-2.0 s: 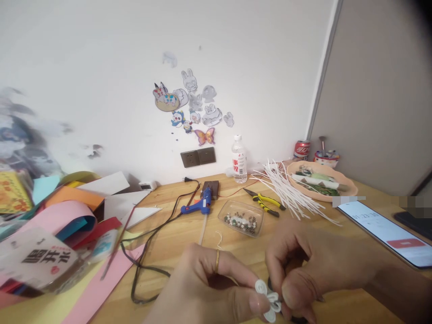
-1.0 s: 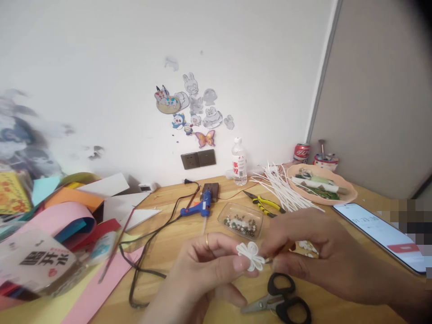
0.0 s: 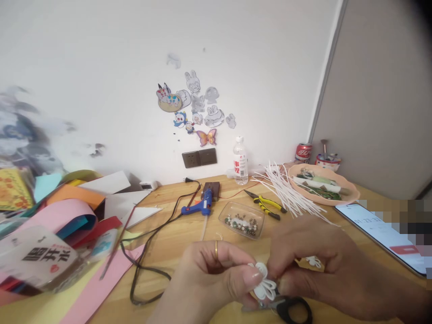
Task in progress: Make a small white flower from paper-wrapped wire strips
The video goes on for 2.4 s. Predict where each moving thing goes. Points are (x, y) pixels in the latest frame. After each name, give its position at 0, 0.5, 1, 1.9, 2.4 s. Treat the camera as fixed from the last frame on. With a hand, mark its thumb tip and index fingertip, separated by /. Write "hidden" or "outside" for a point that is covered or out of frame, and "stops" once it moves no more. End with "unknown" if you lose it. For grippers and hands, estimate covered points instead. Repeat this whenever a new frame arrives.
small white wire flower: (263, 283) (267, 290) (272, 298) (277, 305) (275, 300)
left hand: (269, 269)/(267, 280) (271, 276)/(266, 284) (274, 281)/(272, 291) (279, 294)/(279, 307) (276, 287)/(276, 292)
right hand: (271, 286)/(275, 289) (275, 302)/(275, 299) (281, 309)/(285, 313) (285, 320)/(290, 315) (301, 308)/(289, 308)

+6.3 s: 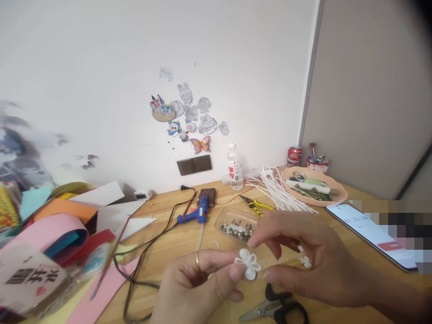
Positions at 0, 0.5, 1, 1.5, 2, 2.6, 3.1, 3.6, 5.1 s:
small white wire flower: hidden (254, 272) (250, 267) (246, 261) (241, 258) (235, 253) (242, 262) (247, 268) hidden
yellow tweezers: (292, 246) (295, 259) (291, 238) (287, 240) (275, 241) (261, 243) (261, 259) hidden hidden
right hand: (263, 267)/(253, 248) (271, 273)/(264, 263) (273, 257)/(262, 238) (256, 255)/(257, 263) (261, 235)/(257, 248) (252, 248)/(253, 250) (254, 257)/(258, 265) (259, 273)/(260, 271) (274, 297)/(273, 288)

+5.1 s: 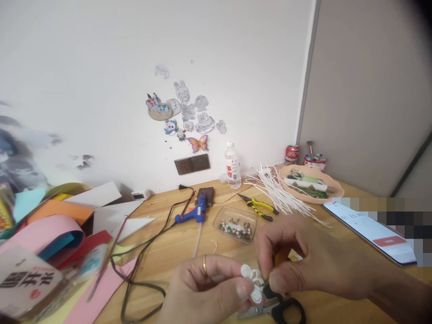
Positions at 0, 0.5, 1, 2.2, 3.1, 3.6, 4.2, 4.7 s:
small white wire flower: hidden hidden hidden (242, 265) (241, 254) (234, 257) (228, 255) (231, 265)
yellow tweezers: hidden (260, 258) hidden (278, 246) (279, 233) (278, 249) (256, 250) (263, 246)
right hand: (269, 296)/(269, 286) (261, 267)/(258, 261) (255, 257)/(253, 255) (244, 253)/(248, 265) (244, 246)/(250, 256) (243, 249)/(246, 258) (249, 255)/(245, 260) (251, 249)/(252, 250)

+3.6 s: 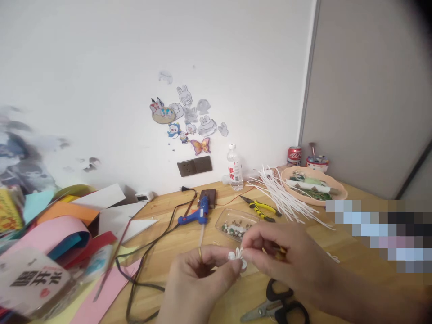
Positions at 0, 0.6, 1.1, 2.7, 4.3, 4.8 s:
small white wire flower: (238, 258) (232, 255) (235, 265) (239, 268) hidden hidden
yellow tweezers: (280, 250) (259, 251) (265, 247) (263, 251) (261, 268) (265, 275)
left hand: (246, 256)/(242, 260) (244, 256)/(239, 257) (247, 264)/(244, 271) (253, 266)/(249, 271) unknown
right hand: (246, 250)/(250, 259) (252, 255)/(248, 260) (254, 250)/(255, 251) (254, 252)/(251, 255) (264, 267)/(260, 266) (267, 275)/(261, 272)

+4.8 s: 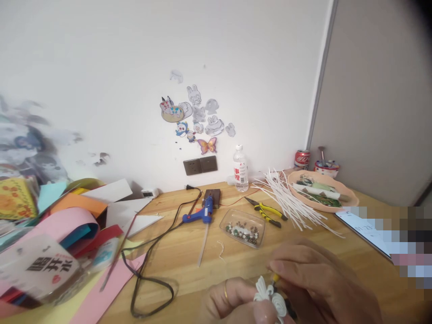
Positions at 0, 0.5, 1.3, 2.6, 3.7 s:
small white wire flower: hidden hidden (250, 259) (237, 252) (239, 251)
yellow tweezers: (277, 278) (274, 250) (282, 245) (268, 249) (274, 246)
right hand: (278, 279)/(273, 275) (259, 252)/(258, 256) (259, 253)/(263, 262) (267, 253)/(244, 230) (265, 247)/(261, 249)

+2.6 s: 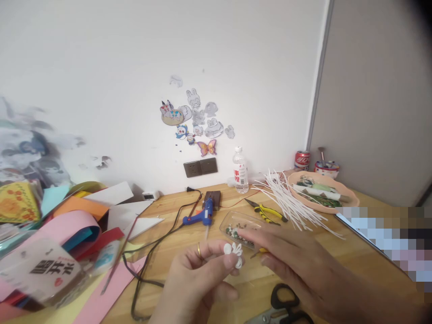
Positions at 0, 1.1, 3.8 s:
yellow tweezers: (265, 251) (271, 248) (272, 236)
right hand: (264, 255)/(241, 233) (262, 249)/(258, 252) (259, 233)/(254, 229)

